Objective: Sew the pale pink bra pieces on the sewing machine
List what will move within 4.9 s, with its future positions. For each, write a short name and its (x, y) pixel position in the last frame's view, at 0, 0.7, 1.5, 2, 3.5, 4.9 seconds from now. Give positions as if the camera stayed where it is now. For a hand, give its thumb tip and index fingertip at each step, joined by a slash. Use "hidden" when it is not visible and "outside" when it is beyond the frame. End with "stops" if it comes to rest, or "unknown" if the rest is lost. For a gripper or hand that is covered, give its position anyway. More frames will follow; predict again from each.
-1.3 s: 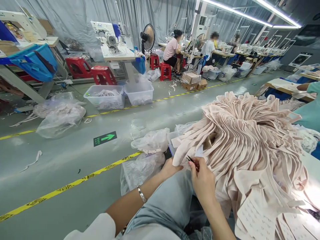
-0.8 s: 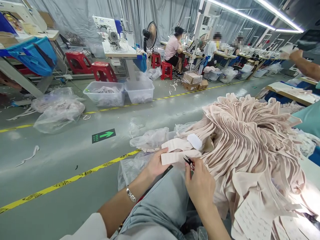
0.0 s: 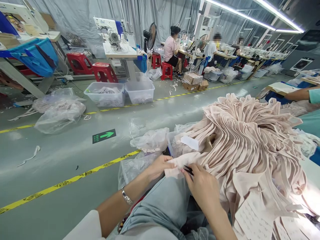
left hand: (177, 167)/(175, 164) (174, 152)/(181, 152) (175, 156)/(179, 154) (182, 165)/(183, 162) (179, 157)/(183, 156) (191, 178)/(192, 172)
right hand: (186, 170)/(190, 167) (185, 167)/(188, 171) (189, 166)/(192, 169) (192, 167)/(195, 169) (192, 166)/(194, 170) (194, 166)/(197, 169)

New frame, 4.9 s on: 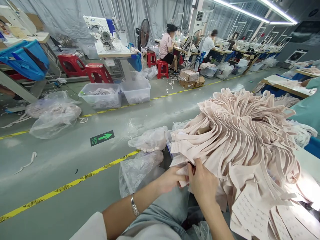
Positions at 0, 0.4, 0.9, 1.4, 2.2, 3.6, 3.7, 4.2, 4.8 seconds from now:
left hand: (189, 174)/(190, 168) (177, 152)/(182, 151) (187, 171)/(187, 168) (175, 152)/(180, 149) (183, 163)/(184, 160) (179, 156)/(181, 154) (177, 152)/(180, 152) (183, 161)/(186, 158) (178, 152)/(183, 148)

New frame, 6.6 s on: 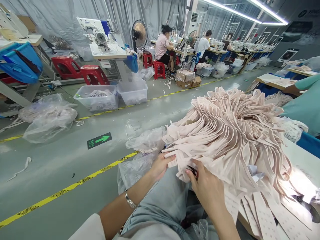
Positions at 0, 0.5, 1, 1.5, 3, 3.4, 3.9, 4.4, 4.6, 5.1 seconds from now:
black and red thread snips: (193, 171) (195, 170) (194, 166) (195, 167) (195, 166) (201, 172) (197, 168) (202, 176) (201, 173) (201, 170)
left hand: (178, 156)/(180, 153) (176, 153)/(182, 151) (188, 174)/(187, 164) (177, 155)/(179, 148) (190, 174)/(192, 166) (180, 156)/(183, 153) (190, 174)/(191, 167) (183, 157)/(186, 154) (183, 159)/(186, 156) (187, 166)/(193, 163)
right hand: (190, 168)/(194, 166) (194, 168)/(196, 167) (192, 163)/(194, 165) (193, 165)/(196, 167) (195, 164)/(197, 167) (199, 170)/(202, 172) (196, 166)/(198, 170) (199, 173)/(202, 173) (200, 171)/(203, 173) (200, 168)/(202, 172)

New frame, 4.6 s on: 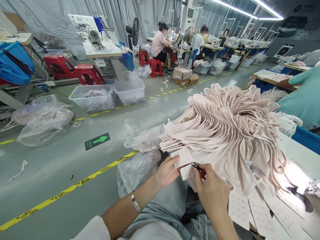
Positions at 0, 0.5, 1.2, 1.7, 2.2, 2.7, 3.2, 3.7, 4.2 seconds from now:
black and red thread snips: (199, 169) (199, 167) (210, 177) (218, 180) (218, 183) (245, 208) (247, 204) (248, 204) (268, 207)
bundle of pale pink bra pieces: (229, 130) (228, 130) (226, 131) (227, 132) (228, 133) (221, 132) (219, 133) (221, 132) (221, 130)
left hand: (181, 157)/(184, 153) (185, 163)/(191, 160) (191, 163)/(192, 156) (207, 184)/(205, 172) (202, 175)/(202, 165) (211, 186)/(205, 170) (210, 202)/(211, 202) (224, 207)/(233, 204) (243, 224)/(241, 202)
right hand: (197, 168)/(201, 170) (198, 165)/(200, 168) (208, 173)/(210, 175) (214, 176)/(217, 179) (220, 181)/(219, 185) (241, 203)/(244, 204) (246, 200)/(248, 204) (253, 207)/(252, 210) (273, 212)/(272, 214)

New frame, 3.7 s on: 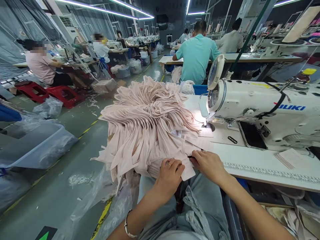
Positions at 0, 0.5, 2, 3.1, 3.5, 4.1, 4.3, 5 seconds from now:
black and red thread snips: (192, 157) (201, 148) (178, 159) (202, 146) (189, 167) (174, 172) (185, 167) (204, 167)
left hand: (182, 176)/(184, 168) (194, 175)/(188, 161) (167, 165)/(173, 163) (182, 144)/(182, 141) (166, 172)/(168, 175) (158, 179)/(161, 181) (166, 178)/(168, 178) (173, 166)/(172, 169)
right hand: (194, 157)/(195, 159) (204, 149)/(204, 150) (181, 159)/(182, 161) (200, 147)/(200, 145) (192, 165)/(184, 155) (176, 170)/(178, 171) (183, 168)/(184, 166) (201, 166)/(201, 161)

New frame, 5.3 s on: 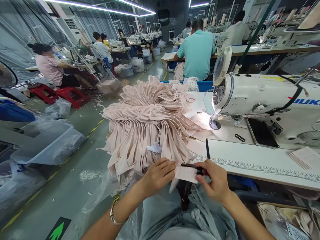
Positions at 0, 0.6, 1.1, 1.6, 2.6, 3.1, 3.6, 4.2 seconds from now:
black and red thread snips: (199, 170) (210, 158) (203, 168) (195, 191) (193, 182) (214, 162) (193, 159) (201, 166)
left hand: (173, 172)/(176, 174) (165, 174)/(172, 177) (173, 182)/(178, 185) (173, 193)/(175, 201) (168, 200)/(167, 196) (188, 164)/(190, 162) (187, 167)/(189, 167) (184, 174)/(187, 174)
right hand: (199, 173)/(197, 166) (199, 154)/(203, 163) (196, 163)/(206, 177) (195, 192)/(194, 189) (194, 173)/(193, 187) (210, 162)/(209, 164) (200, 159)/(199, 162) (207, 168)/(195, 159)

